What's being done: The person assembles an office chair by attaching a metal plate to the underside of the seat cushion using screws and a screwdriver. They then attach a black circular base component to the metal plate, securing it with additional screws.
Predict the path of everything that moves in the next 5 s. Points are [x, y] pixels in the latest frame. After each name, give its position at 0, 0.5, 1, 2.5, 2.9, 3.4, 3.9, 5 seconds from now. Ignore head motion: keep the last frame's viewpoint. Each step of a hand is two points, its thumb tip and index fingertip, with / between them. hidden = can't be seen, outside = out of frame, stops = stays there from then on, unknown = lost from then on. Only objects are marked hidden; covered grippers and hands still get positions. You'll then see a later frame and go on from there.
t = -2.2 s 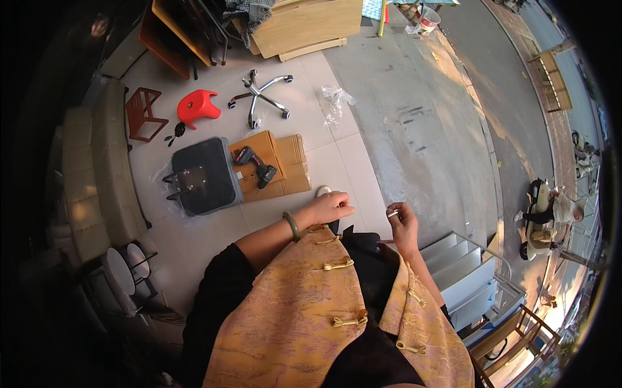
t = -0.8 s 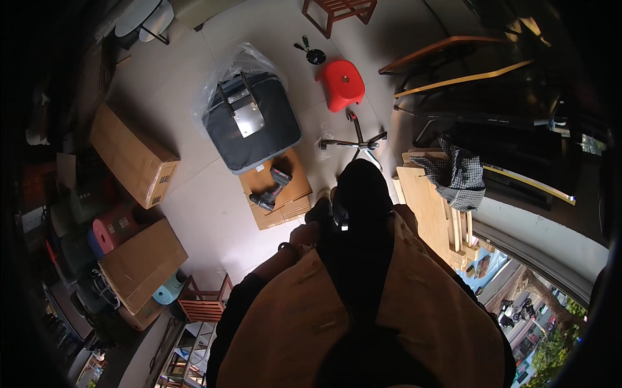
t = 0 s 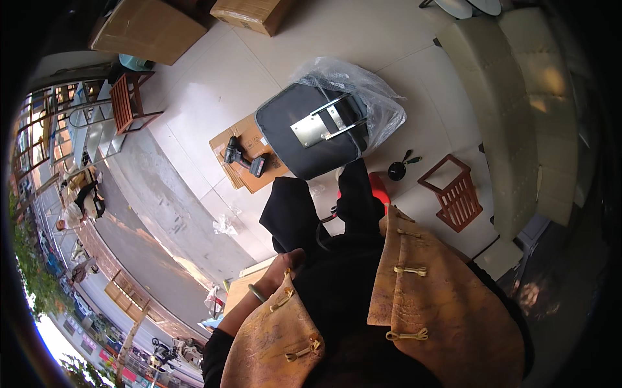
small metal hex key: hidden hidden [373, 110] [325, 123] [325, 123] [325, 123] [323, 122] [309, 123]
left hand: [303, 270]/[298, 263] [331, 266]/[335, 263] [292, 169]/[287, 169] [334, 154]/[321, 142] stops
right hand: [380, 228]/[384, 227] [389, 227]/[392, 227] [362, 110]/[361, 108] [324, 130]/[325, 126] [324, 129]/[324, 126] [330, 130]/[327, 128] [330, 127]/[327, 126] [319, 129]/[317, 128]

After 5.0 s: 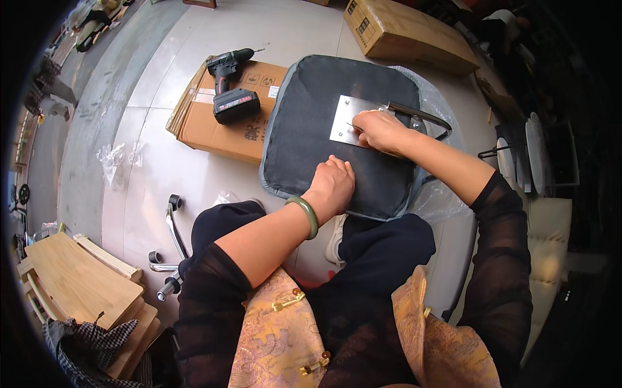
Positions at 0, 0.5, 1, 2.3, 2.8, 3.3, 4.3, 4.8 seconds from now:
small metal hex key: [353, 125] [358, 137] [378, 149] [388, 163] [388, 163] [388, 163] [388, 163] [385, 151]
left hand: [343, 194]/[343, 162] [350, 146]/[346, 144] [372, 159]/[367, 163] unknown
right hand: [365, 138]/[363, 136] [366, 144]/[366, 143] [373, 150]/[380, 147] unknown

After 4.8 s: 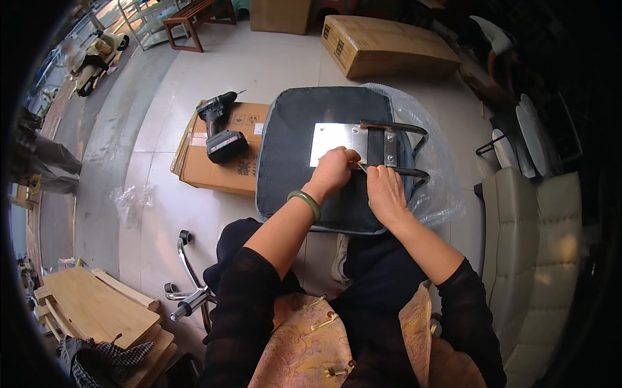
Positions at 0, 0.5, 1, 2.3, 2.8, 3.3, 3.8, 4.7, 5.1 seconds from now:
small metal hex key: [363, 167] [358, 144] [346, 152] [376, 128] [375, 137] [375, 127] [355, 133] stops
left hand: [353, 163]/[356, 161] [357, 157]/[350, 160] [345, 158]/[340, 155] [349, 149]/[350, 147] [352, 162]/[351, 159] [348, 166]/[352, 162] [353, 165]/[351, 163] [360, 161]/[351, 159] [361, 160]/[353, 156]
right hand: [376, 179]/[373, 174] [360, 136]/[365, 138] [347, 156]/[349, 158] [375, 136]/[369, 131] [375, 142]/[373, 140] [381, 130]/[380, 123] [359, 129]/[360, 129] [364, 129]/[366, 130] [363, 131]/[367, 131]

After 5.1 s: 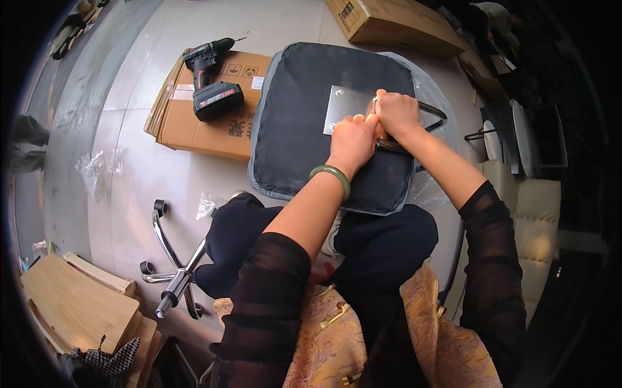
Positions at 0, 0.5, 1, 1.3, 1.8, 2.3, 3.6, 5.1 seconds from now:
small metal hex key: [374, 103] [383, 102] [381, 97] [382, 97] [374, 100] [342, 105] [369, 93] [383, 82]
left hand: [376, 133]/[368, 128] [372, 132]/[365, 130] [371, 136]/[362, 132] [371, 136]/[362, 132] [367, 133]/[368, 130] [369, 133]/[369, 129] [365, 100]/[362, 96] [379, 97]/[377, 95]
right hand: [381, 102]/[384, 102] [390, 116]/[387, 92] [398, 100]/[391, 95] [391, 101]/[397, 91] [378, 92]/[387, 89] [357, 104]/[356, 101] [370, 92]/[373, 95] [377, 79]/[375, 77]

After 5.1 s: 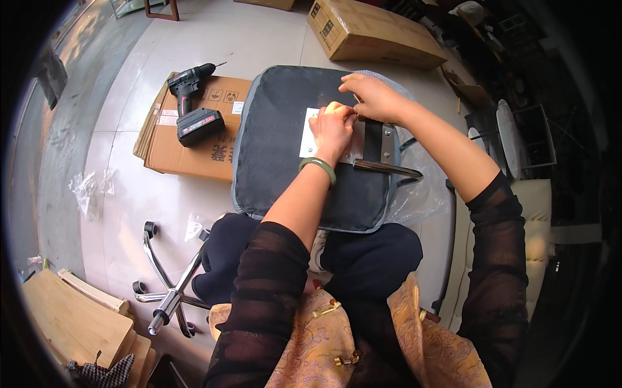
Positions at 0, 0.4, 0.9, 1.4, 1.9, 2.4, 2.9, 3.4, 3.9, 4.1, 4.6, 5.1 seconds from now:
small metal hex key: [357, 101] [351, 110] [355, 111] [357, 107] [357, 110] [350, 105] [344, 104] [350, 107] [338, 100] [339, 104] [346, 95] [349, 107]
right hand: [351, 99]/[349, 96] [358, 115]/[354, 112] [360, 112]/[358, 106] [360, 108]/[350, 95] [359, 106]/[354, 102] [361, 106]/[357, 99] [343, 111]/[353, 110] [345, 110]/[345, 105] [343, 110]/[344, 105] [343, 113]/[345, 109] [346, 107]/[347, 101] [348, 111]/[349, 110]

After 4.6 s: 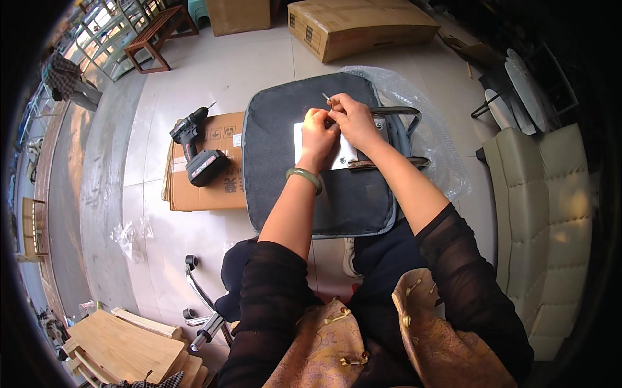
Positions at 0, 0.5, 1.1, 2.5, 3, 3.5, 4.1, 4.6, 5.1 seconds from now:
small metal hex key: [328, 100] [335, 110] [341, 109] [334, 104] [337, 110] [318, 108] [304, 114] [303, 112] [301, 120]
left hand: [338, 123]/[333, 117] [337, 127]/[334, 118] [342, 124]/[336, 118] [342, 128]/[340, 118] [342, 122]/[335, 117] [281, 108]/[281, 106] [291, 125]/[295, 120] [304, 125]/[303, 121] [306, 124]/[303, 127]
right hand: [331, 112]/[331, 105] [333, 115]/[334, 113] [336, 116]/[337, 113] [333, 115]/[332, 111] [333, 111]/[329, 107] [314, 113]/[318, 111] [301, 118]/[308, 116] [296, 118]/[307, 114] [294, 107]/[310, 118]

